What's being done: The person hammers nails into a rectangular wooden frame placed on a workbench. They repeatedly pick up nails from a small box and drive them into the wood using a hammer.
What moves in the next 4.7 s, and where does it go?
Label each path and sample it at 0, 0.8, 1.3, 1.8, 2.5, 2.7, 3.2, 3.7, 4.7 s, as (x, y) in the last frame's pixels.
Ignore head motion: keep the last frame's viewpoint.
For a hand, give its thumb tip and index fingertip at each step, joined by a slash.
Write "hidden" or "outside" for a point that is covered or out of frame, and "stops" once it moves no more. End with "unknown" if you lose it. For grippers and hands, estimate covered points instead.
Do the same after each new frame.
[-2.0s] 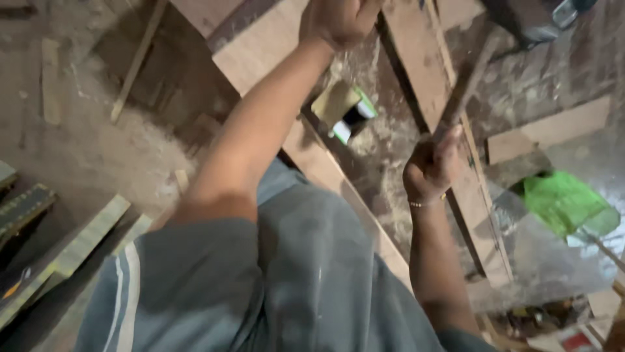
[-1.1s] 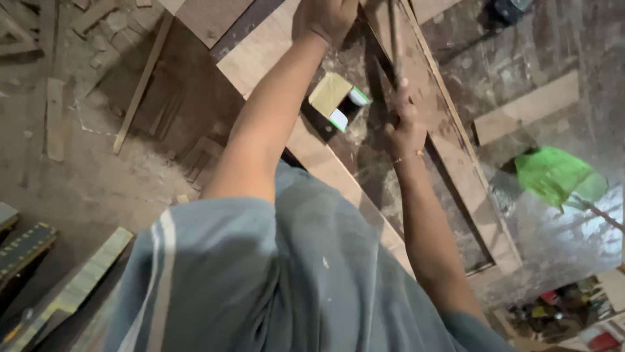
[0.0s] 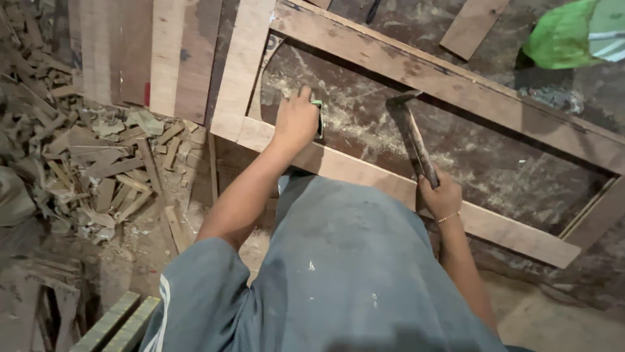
hammer with wooden handle: (416, 140) (431, 166) (431, 154) (420, 132) (439, 135) (424, 125) (431, 153) (415, 126) (453, 153)
small green cardboard nail box: (314, 116) (292, 119) (292, 119) (292, 119) (292, 119) (292, 119) (292, 119) (288, 125) (264, 96)
bunch of small dark nails: hidden (355, 103) (394, 89) (403, 88) (400, 76) (394, 75) hidden hidden (305, 96)
left hand: (309, 116)/(306, 114) (364, 106)/(365, 98) (391, 92)/(403, 85) (402, 95)/(405, 86) (395, 86)/(403, 72) (391, 80)/(403, 61) (379, 90)/(389, 69) (285, 138)/(286, 131) (318, 96)/(311, 86)
right hand: (422, 177)/(430, 162) (420, 203)/(430, 194) (415, 190)/(432, 177) (411, 176)/(427, 153) (415, 174)/(432, 156) (411, 172)/(430, 154) (413, 173)/(424, 150) (415, 173)/(425, 151) (430, 186)/(445, 170)

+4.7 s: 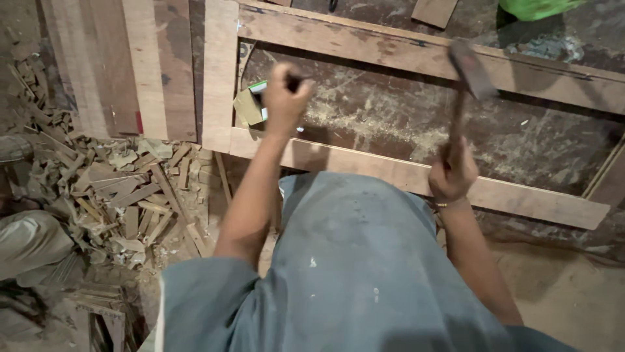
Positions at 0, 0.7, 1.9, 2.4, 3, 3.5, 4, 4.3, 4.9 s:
hammer with wooden handle: (461, 108) (382, 70) (379, 53) (387, 50) (392, 74) (372, 45) (334, 21) (335, 14) (338, 19)
small green cardboard nail box: (254, 104) (254, 104) (254, 104) (263, 83) (283, 92) (284, 79) (284, 79) (284, 79) (288, 72)
bunch of small dark nails: (293, 83) (345, 34) (335, 4) hidden hidden (273, 17) (293, 3) outside (275, 28)
left hand: (306, 80)/(297, 72) (347, 33)/(345, 27) (332, 31)/outside (272, 84)/(268, 74) (277, 85)/(276, 81) (278, 16)/(275, 4) (298, 3)/outside outside (291, 75)/(291, 75)
right hand: (444, 148)/(453, 128) (404, 118)/(397, 88) (405, 104)/(395, 74) (410, 108)/(405, 77) (404, 118)/(404, 86) (385, 89)/(397, 50) (376, 73)/(356, 38) (374, 67)/(355, 33) (378, 72)/(364, 43)

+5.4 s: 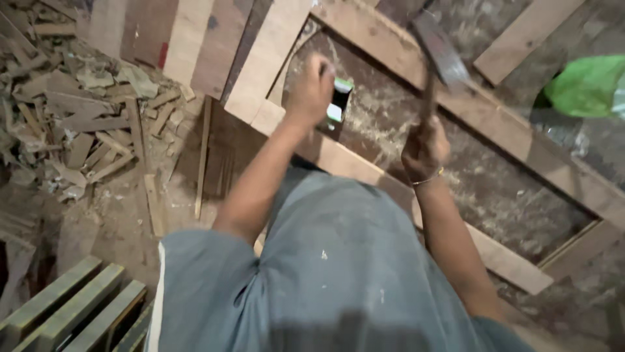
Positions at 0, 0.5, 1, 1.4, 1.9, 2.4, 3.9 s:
hammer with wooden handle: (432, 83) (394, 71) (384, 52) (390, 49) (412, 77) (372, 57) (420, 211)
small green cardboard nail box: (337, 102) (337, 102) (337, 102) (343, 114) (339, 100) (340, 103) (410, 149)
bunch of small dark nails: (324, 68) (349, 14) (350, 15) hidden hidden hidden (407, 141)
left hand: (333, 70)/(327, 66) (354, 16)/(352, 9) (356, 18)/(356, 11) (338, 86)/(343, 74) (334, 100)/(334, 100) (326, 105)/(328, 97) (411, 144)/(414, 141)
right hand: (413, 132)/(423, 113) (400, 125)/(407, 95) (400, 113)/(401, 77) (409, 113)/(412, 83) (398, 111)/(406, 86) (380, 120)/(384, 86) (397, 239)/(401, 235)

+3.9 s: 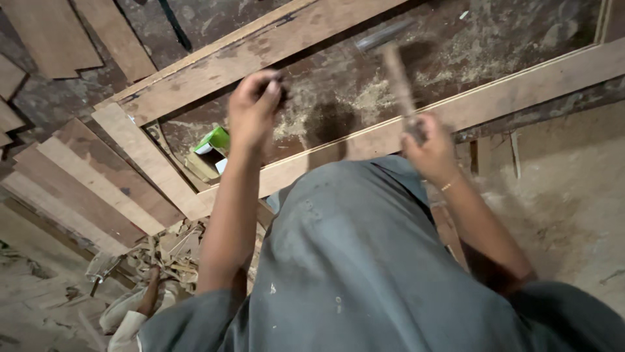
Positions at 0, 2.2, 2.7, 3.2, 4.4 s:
hammer with wooden handle: (399, 83) (394, 51) (385, 50) (404, 30) (373, 93)
bunch of small dark nails: (270, 86) hidden hidden hidden (301, 5)
right hand: (404, 133)/(409, 123) (404, 94)/(419, 87) (403, 92)/(414, 89) (415, 89)/(421, 80) (424, 85)/(416, 68)

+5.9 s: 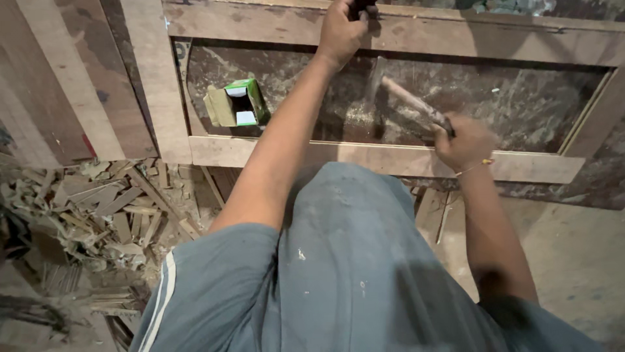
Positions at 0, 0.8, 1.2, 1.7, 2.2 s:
hammer with wooden handle: (414, 102) (418, 86) (397, 119) (423, 118) (423, 118)
left hand: (367, 13)/(371, 10) (366, 22)/(368, 7) (284, 108)/(282, 77) (311, 67)/outside (303, 45)/(305, 1)
right hand: (437, 122)/(445, 120) (425, 123)/(434, 129) (424, 144)/(436, 142) (447, 72)/(505, 14) (456, 48)/outside

